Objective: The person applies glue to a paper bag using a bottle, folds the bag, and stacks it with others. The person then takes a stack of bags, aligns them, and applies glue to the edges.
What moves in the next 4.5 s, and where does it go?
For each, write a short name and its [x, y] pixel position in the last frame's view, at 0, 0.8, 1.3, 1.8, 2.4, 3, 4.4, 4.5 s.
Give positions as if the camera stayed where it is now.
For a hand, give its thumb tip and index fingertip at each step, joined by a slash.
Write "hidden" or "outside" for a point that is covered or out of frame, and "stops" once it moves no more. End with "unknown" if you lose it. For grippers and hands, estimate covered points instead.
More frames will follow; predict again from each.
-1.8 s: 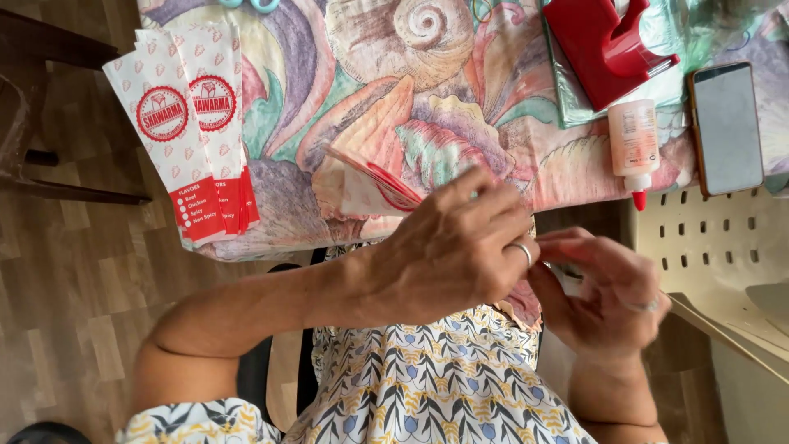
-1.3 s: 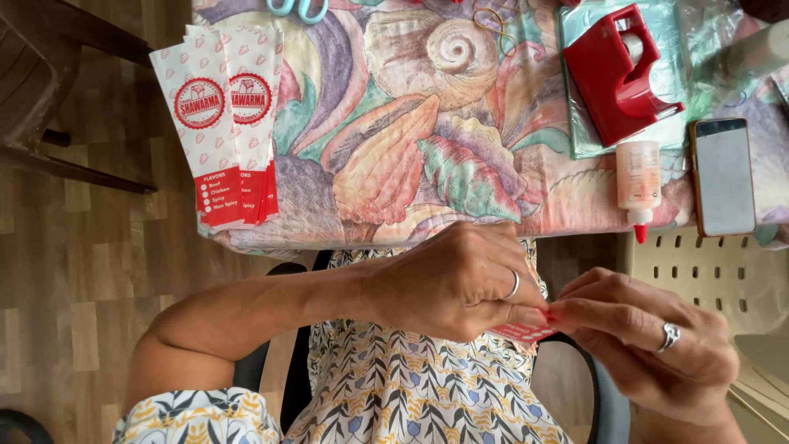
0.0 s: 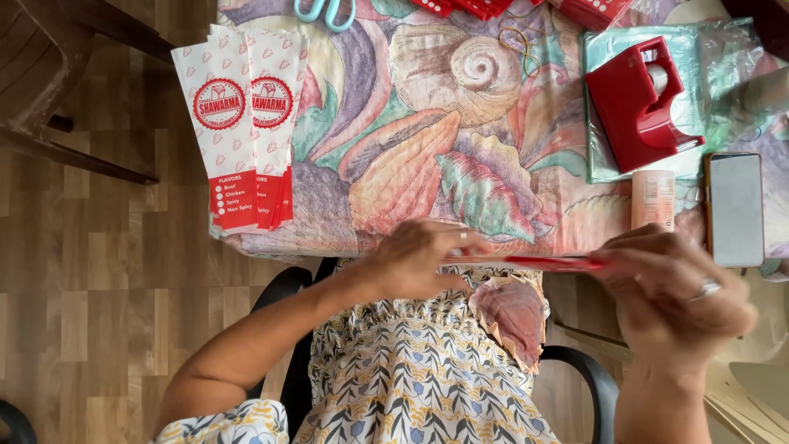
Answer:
aligned stack of shawarma bags: [518, 261] [444, 188] outside outside hidden hidden hidden hidden
fanned pile of shawarma bags: [243, 126] [243, 126] [248, 127] [283, 136] [247, 143] stops
red and white shawarma bag: hidden hidden hidden hidden [461, 141] [466, 144] [514, 143] [515, 145]
red and white shawarma bag: hidden hidden hidden hidden [396, 144] [397, 144] [450, 145] [459, 144]
left hand: [464, 287]/[488, 251] [392, 182]/[387, 148] [233, 155]/[224, 118] [353, 171]/[324, 126] [383, 185]/[385, 147] [460, 254]/[458, 243] [454, 237]/[480, 204] [472, 235]/[497, 201]
right hand: [596, 254]/[605, 261] [522, 204]/[526, 192] outside [477, 68]/[492, 32] [440, 219]/[441, 178] [464, 245]/[467, 240] [522, 236]/[525, 213] [525, 237]/[525, 213]

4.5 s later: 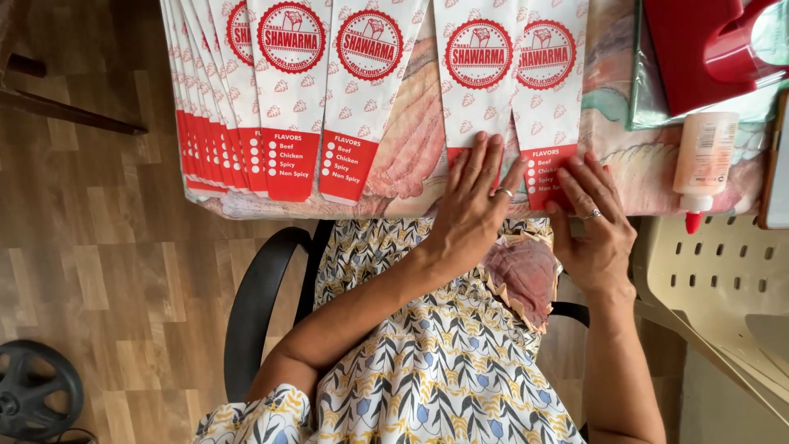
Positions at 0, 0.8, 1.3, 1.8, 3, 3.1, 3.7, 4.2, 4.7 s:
red and white shawarma bag: [546, 86] [592, 81] [582, 82] stops
red and white shawarma bag: [477, 86] [505, 83] [505, 86] [505, 87] [512, 84] stops
red and white shawarma bag: [362, 79] [362, 79] [362, 79] [362, 79] [407, 88] [431, 85] [448, 83] [463, 86] [460, 85]
left hand: [487, 196]/[520, 158] [501, 208]/[502, 191] [489, 209]/[485, 206] [478, 202]/[495, 183] [386, 173]/[413, 134] [425, 169]/[439, 130] [436, 188]/[448, 168] [484, 197]/[485, 169] [463, 216]/[460, 202]
right hand: [551, 202]/[554, 174] [534, 205]/[540, 184] [503, 207]/[510, 209] [537, 203]/[534, 196] [496, 204]/[504, 171] [495, 204]/[505, 172] [494, 205]/[509, 170] [494, 203]/[498, 179] [467, 211]/[475, 197]

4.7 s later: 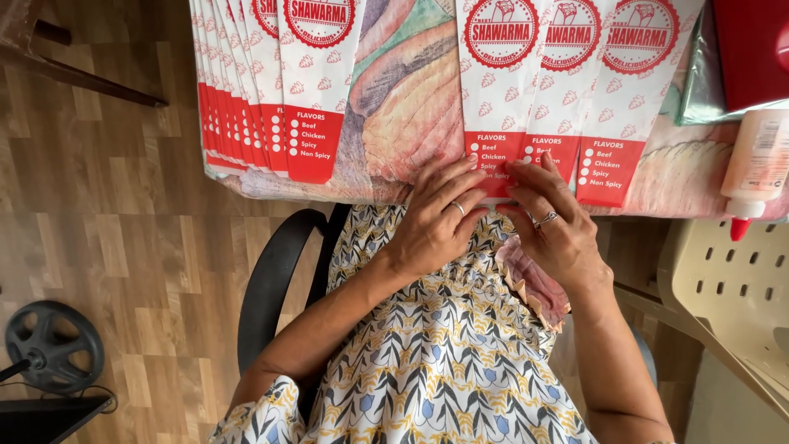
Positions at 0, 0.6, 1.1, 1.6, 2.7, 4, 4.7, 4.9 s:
red and white shawarma bag: [317, 57] [317, 57] [315, 57] [404, 62] [428, 41] [439, 71] stops
left hand: [490, 210]/[488, 195] [484, 192]/[485, 186] [367, 139]/[361, 104] [425, 123]/[392, 93] [452, 110]/[450, 58] [436, 204]/[430, 193] [414, 183]/[426, 171] [351, 147]/[343, 122]
right hand: [496, 204]/[506, 191] [500, 191]/[509, 194] [511, 198]/[499, 184] [514, 200]/[498, 181] [513, 201]/[493, 181] [442, 203]/[445, 191] [445, 189]/[445, 186] [449, 192]/[442, 180]

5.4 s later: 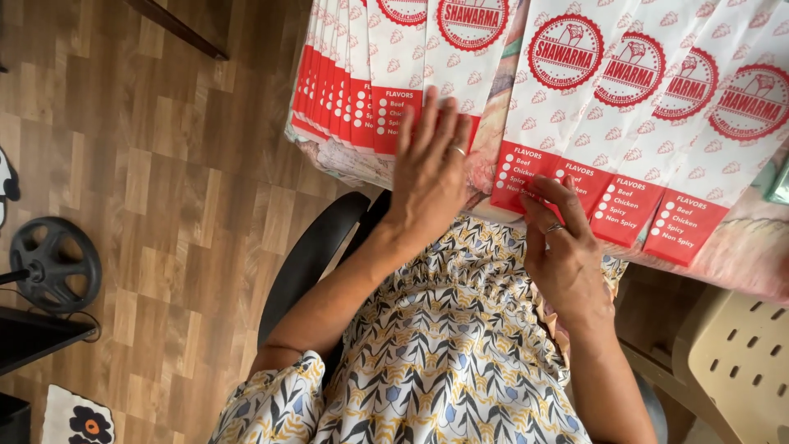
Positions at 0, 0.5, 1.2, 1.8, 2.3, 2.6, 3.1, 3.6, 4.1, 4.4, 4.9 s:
fanned pile of shawarma bags: [364, 62] [364, 62] [364, 62] [364, 62] [349, 58] [357, 45] stops
red and white shawarma bag: [461, 59] [502, 73] [501, 76] [501, 77] [499, 77] [506, 82] [503, 81] [497, 78] [497, 78] [497, 78] hidden
red and white shawarma bag: [398, 44] [398, 44] [398, 44] [398, 44] [372, 43] [452, 66] [444, 64] [441, 66] [432, 67] [435, 69] [554, 77]
red and white shawarma bag: hidden hidden hidden hidden hidden [373, 44] [373, 44] [373, 44] [373, 44] [373, 44] [442, 63]
left hand: [472, 152]/[466, 114] [494, 177]/[503, 145] [460, 198]/[458, 191] [437, 165]/[444, 152] [371, 108]/[369, 99] [436, 154]/[433, 137] [458, 192]/[444, 145] [405, 189]/[412, 167] [406, 175]/[406, 172] [398, 168]/[401, 160] [408, 173]/[424, 162]
right hand: [534, 212]/[524, 193] [532, 210]/[521, 194] [470, 199]/[474, 194] [481, 194]/[477, 183] [482, 195]/[470, 178] [480, 197]/[468, 175] [484, 197]/[469, 177] [418, 189]/[424, 177] [416, 181]/[422, 178] [425, 179]/[425, 174] [636, 196]/[643, 189]

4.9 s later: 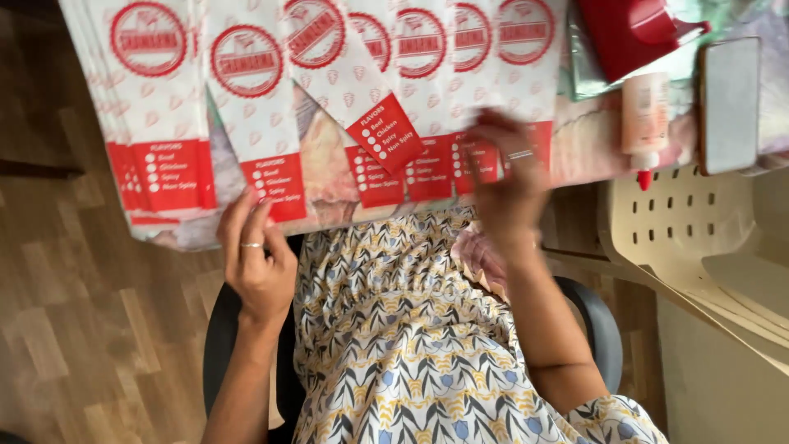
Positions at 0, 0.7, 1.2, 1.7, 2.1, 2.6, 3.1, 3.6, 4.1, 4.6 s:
red and white shawarma bag: [343, 74] [343, 65] [319, 82] [319, 83] [318, 87] stops
glue bottle with red tip: [645, 118] [645, 118] [645, 118] [645, 118] [645, 118] [655, 126] [618, 178] [599, 182] [624, 184] [617, 185]
left hand: [265, 214]/[273, 198] [366, 168]/[389, 113] [343, 183]/[319, 137] [332, 180]/[327, 130] [329, 177]/[339, 136] [505, 162]/[519, 156] [525, 184]/[515, 177] [510, 183]/[517, 164] [526, 170]/[518, 165] [513, 157]/[529, 150]
right hand: [467, 146]/[465, 138] [444, 168]/[446, 140] [383, 214]/[389, 192] [384, 207]/[387, 190] [414, 187]/[417, 182] [634, 136]/[659, 132] [613, 197]/[643, 211] [593, 196]/[614, 205] [614, 196]/[633, 208] [608, 196]/[629, 197]

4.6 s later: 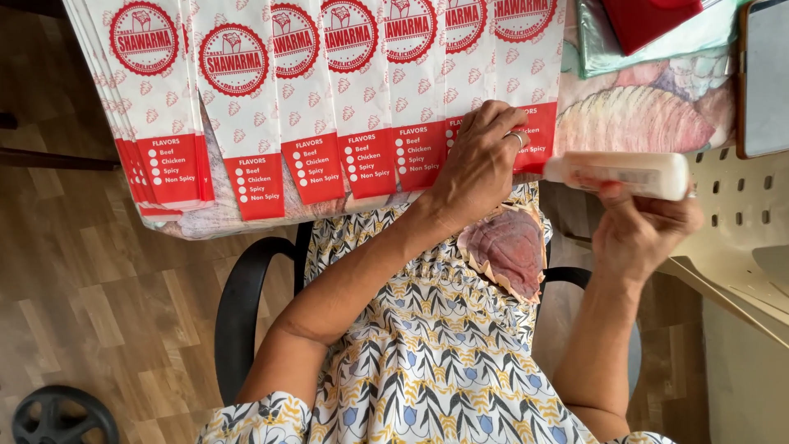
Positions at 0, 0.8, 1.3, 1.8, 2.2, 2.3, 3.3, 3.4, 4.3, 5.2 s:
glue bottle with red tip: [619, 174] [556, 170] [581, 172] [573, 172] [516, 174] [487, 179] [486, 179] [515, 177] [440, 180] [401, 190]
left hand: [508, 145]/[525, 138] [474, 184]/[460, 174] [472, 176]/[472, 153] [456, 154]/[468, 157] [415, 179]/[415, 165] [410, 189]/[415, 163] [401, 173]/[414, 161] [396, 168]/[409, 156] [369, 200]/[357, 177] [349, 188]/[355, 183]
right hand: [611, 186]/[636, 186] [550, 185]/[576, 178] [577, 185]/[615, 205] [575, 184]/[602, 186] [528, 191]/[549, 180] [494, 191]/[516, 172] [498, 193]/[519, 190] [526, 190]/[550, 193] [455, 191]/[485, 194] [420, 197]/[447, 185]

